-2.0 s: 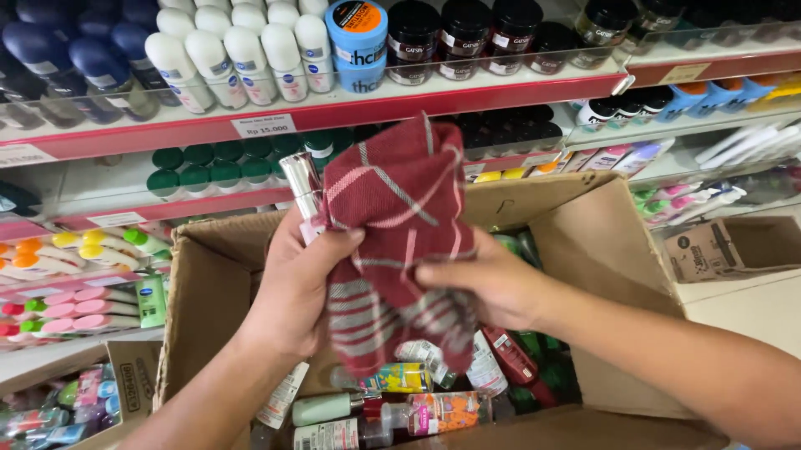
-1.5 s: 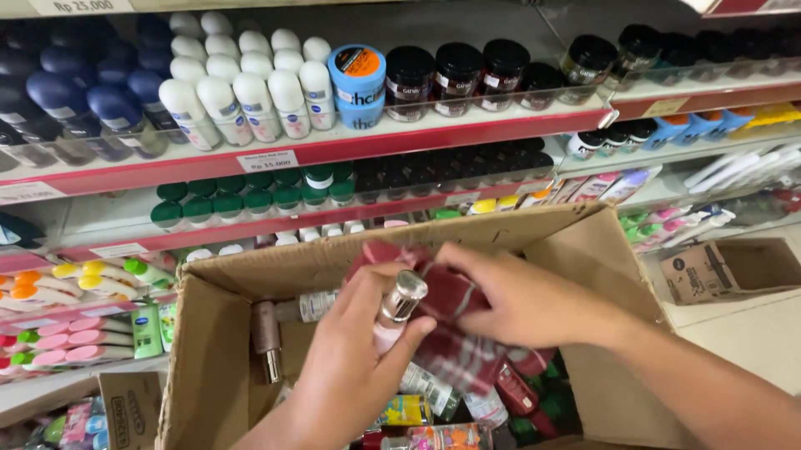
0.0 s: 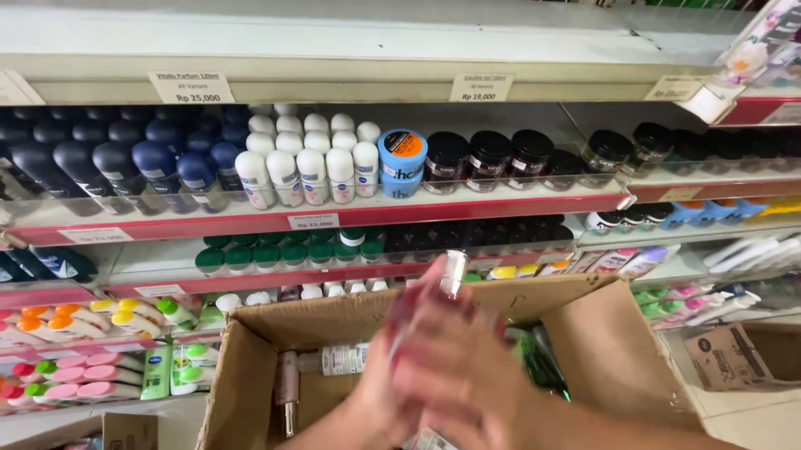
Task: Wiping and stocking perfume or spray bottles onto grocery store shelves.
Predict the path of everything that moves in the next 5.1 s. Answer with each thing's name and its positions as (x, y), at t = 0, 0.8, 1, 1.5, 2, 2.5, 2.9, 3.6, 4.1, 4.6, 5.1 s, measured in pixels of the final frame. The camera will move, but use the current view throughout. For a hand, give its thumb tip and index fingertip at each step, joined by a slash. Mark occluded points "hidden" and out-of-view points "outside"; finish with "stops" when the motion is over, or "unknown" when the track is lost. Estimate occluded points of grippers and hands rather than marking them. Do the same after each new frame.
red plaid cloth: (419, 328) (420, 323) (453, 231) (405, 313) (454, 304) (433, 363) (430, 365) (467, 266) (454, 286) (443, 333) (439, 350)
pink perfume bottle with silver cap: (444, 290) (448, 281) (445, 325) (418, 377) (412, 347) (395, 334) (420, 295) (427, 320) (419, 324) (427, 292) (419, 308)
left hand: (412, 298)/(442, 266) (420, 282)/(452, 261) (423, 286)/(454, 276) (401, 269)/(427, 250) (386, 267)/(414, 264) (374, 268)/(365, 266) (399, 279)/(416, 270) (412, 290)/(431, 290) (409, 288)/(424, 285) (402, 280)/(432, 275) (404, 276)/(420, 259)
right hand: (434, 369)/(419, 334) (429, 359)/(420, 321) (446, 289)/(444, 249) (417, 369)/(404, 327) (462, 297)/(454, 261) (414, 370)/(412, 299) (422, 382)/(419, 324) (443, 309)/(435, 271) (429, 324)/(423, 290) (423, 368)/(418, 345) (423, 391)/(410, 385)

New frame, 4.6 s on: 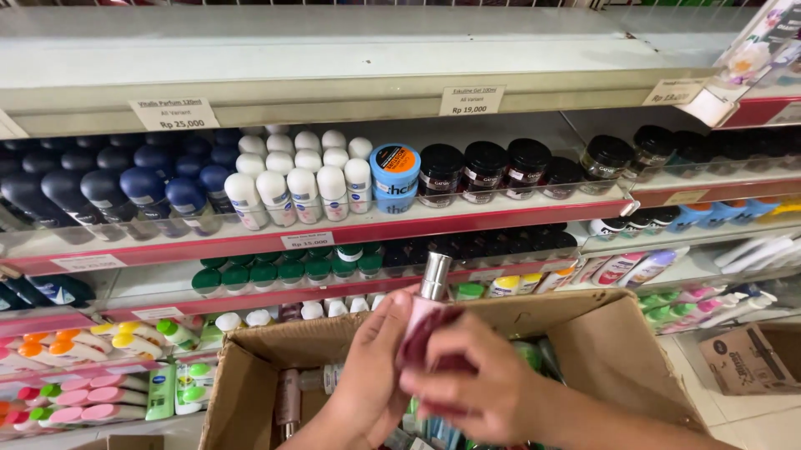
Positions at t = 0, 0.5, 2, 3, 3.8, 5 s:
red plaid cloth: (441, 356) (437, 373) (466, 345) (439, 319) (450, 368) (432, 385)
pink perfume bottle with silver cap: (424, 310) (418, 326) (378, 290) (390, 285) (420, 313) (424, 307)
left hand: (399, 298)/(430, 292) (400, 294)/(418, 274) (353, 275)/(374, 256) (383, 294)/(407, 288) (392, 306)/(423, 317) (396, 296)/(424, 297)
right hand: (421, 393)/(414, 370) (422, 416)/(407, 412) (447, 346)/(438, 322) (437, 367)/(409, 349) (432, 413)/(415, 384) (424, 426)/(405, 400)

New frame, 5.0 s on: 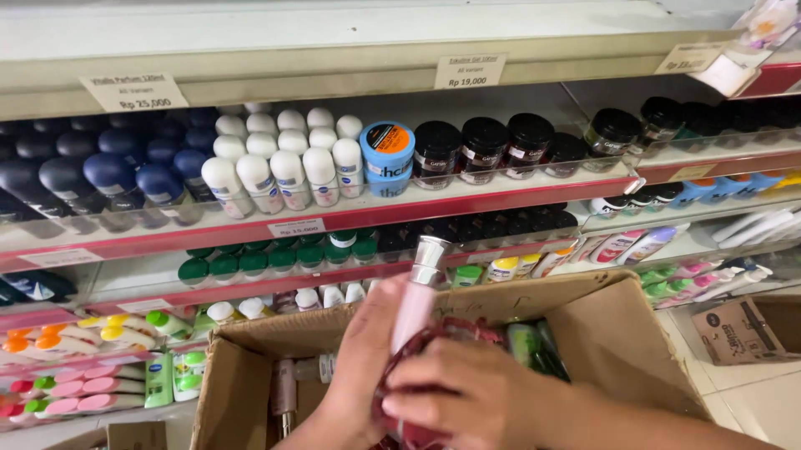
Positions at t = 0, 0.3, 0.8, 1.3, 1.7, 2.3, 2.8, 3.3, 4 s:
red plaid cloth: (425, 381) (470, 312) (445, 307) (441, 339) (446, 357) (463, 328) (483, 304) (487, 321) (445, 327)
pink perfume bottle with silver cap: (417, 297) (428, 325) (370, 290) (375, 285) (410, 289) (423, 310) (418, 322) (417, 334) (373, 298)
left hand: (387, 287)/(416, 287) (402, 301)/(433, 306) (342, 273)/(385, 264) (351, 274)/(378, 269) (387, 290)/(403, 259) (401, 294)/(433, 291) (402, 299)/(432, 305) (409, 308)/(429, 289) (359, 287)/(411, 296)
right hand: (418, 424)/(397, 400) (445, 319)/(447, 291) (430, 351)/(409, 331) (423, 362)/(414, 336) (431, 356)/(423, 329) (438, 320)/(431, 291) (454, 295)/(458, 271) (471, 295)/(459, 241) (437, 394)/(397, 374)

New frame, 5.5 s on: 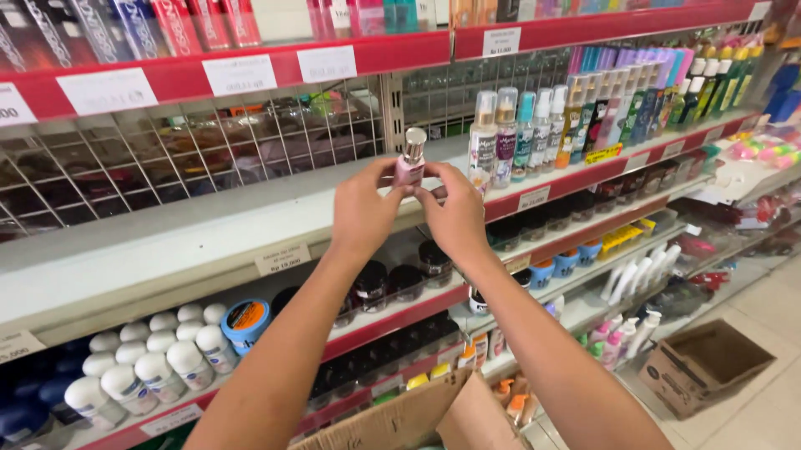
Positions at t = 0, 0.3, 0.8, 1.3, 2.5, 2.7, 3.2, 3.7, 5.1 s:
left hand: (409, 185)/(401, 157) (413, 173)/(401, 173) (408, 183)/(401, 173) (404, 184)/(401, 172) (406, 184)/(400, 176) (406, 178)/(399, 173) (392, 281)/(390, 253) outside outside
right hand: (414, 190)/(422, 168) (425, 195)/(428, 171) (429, 208)/(421, 183) (427, 211)/(425, 187) (422, 208)/(422, 186) (420, 206)/(425, 188) (433, 231)/(426, 181) (294, 422)/(274, 408) outside

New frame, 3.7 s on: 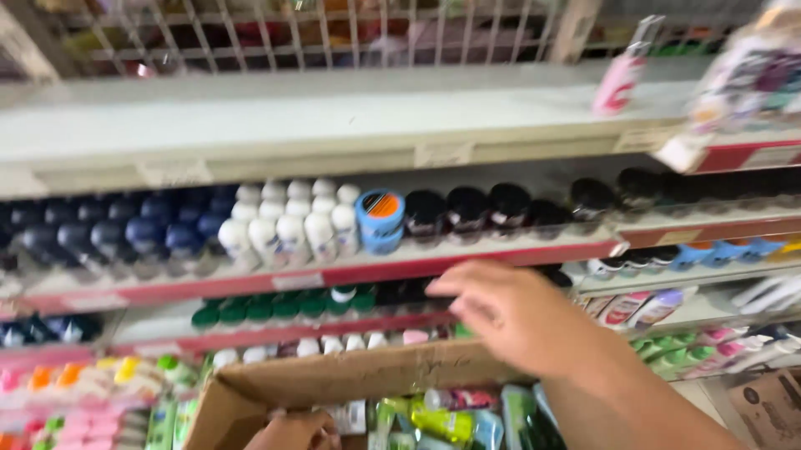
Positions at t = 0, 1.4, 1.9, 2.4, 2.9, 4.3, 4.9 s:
red plaid cloth: hidden outside outside outside hidden (407, 345) (432, 296)
pink perfume bottle with silver cap: hidden outside (363, 356) (420, 328) (366, 320) (400, 386) (407, 354)
left hand: (329, 439)/(326, 428) (291, 449)/outside (370, 399)/(378, 364) (428, 348)/(433, 309) (354, 302)/(386, 289) (394, 333)/(425, 309) (380, 312)/(419, 292)
right hand: (455, 308)/(437, 288) outside/(273, 418) (365, 356)/(364, 361) (437, 326)/(425, 327) (389, 406)/(381, 391) (406, 346)/(426, 316) (418, 324)/(436, 300)

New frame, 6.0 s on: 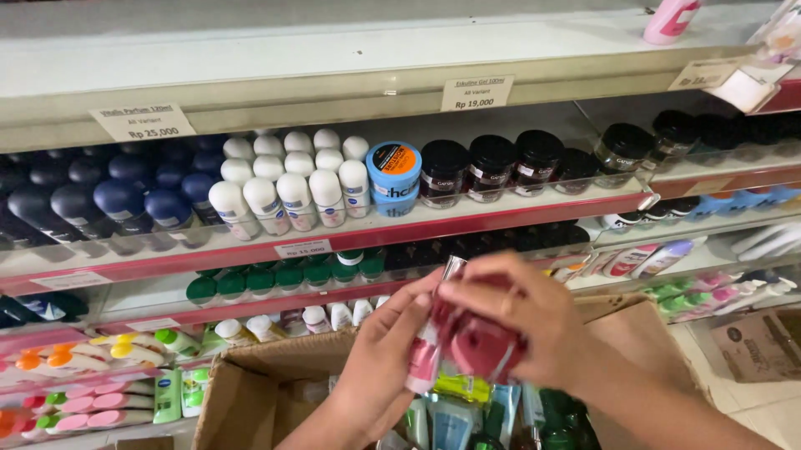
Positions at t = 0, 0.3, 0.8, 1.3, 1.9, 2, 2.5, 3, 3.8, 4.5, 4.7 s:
red plaid cloth: (482, 335) (444, 395) (467, 325) (474, 307) (434, 418) (439, 401) (444, 384) (466, 328) (483, 303) (460, 359) (464, 347)
pink perfume bottle with silver cap: (432, 335) (431, 313) (417, 334) (420, 339) (407, 306) (408, 303) (401, 280) (437, 287) (438, 300) (431, 298) (432, 297)
left hand: (422, 299)/(447, 275) (418, 296)/(442, 286) (411, 292)/(442, 277) (412, 293)/(438, 276) (387, 281)/(404, 263) (388, 275)/(413, 257) (383, 270)/(396, 249) (417, 286)/(436, 260) (419, 296)/(438, 263) (405, 286)/(436, 264) (408, 289)/(436, 266)
right hand: (450, 348)/(445, 307) (437, 398)/(415, 361) (447, 343)/(438, 306) (458, 310)/(448, 269) (428, 413)/(400, 405) (423, 403)/(406, 382) (431, 390)/(412, 368) (452, 334)/(447, 301) (459, 312)/(467, 277) (439, 371)/(435, 342) (440, 358)/(438, 330)

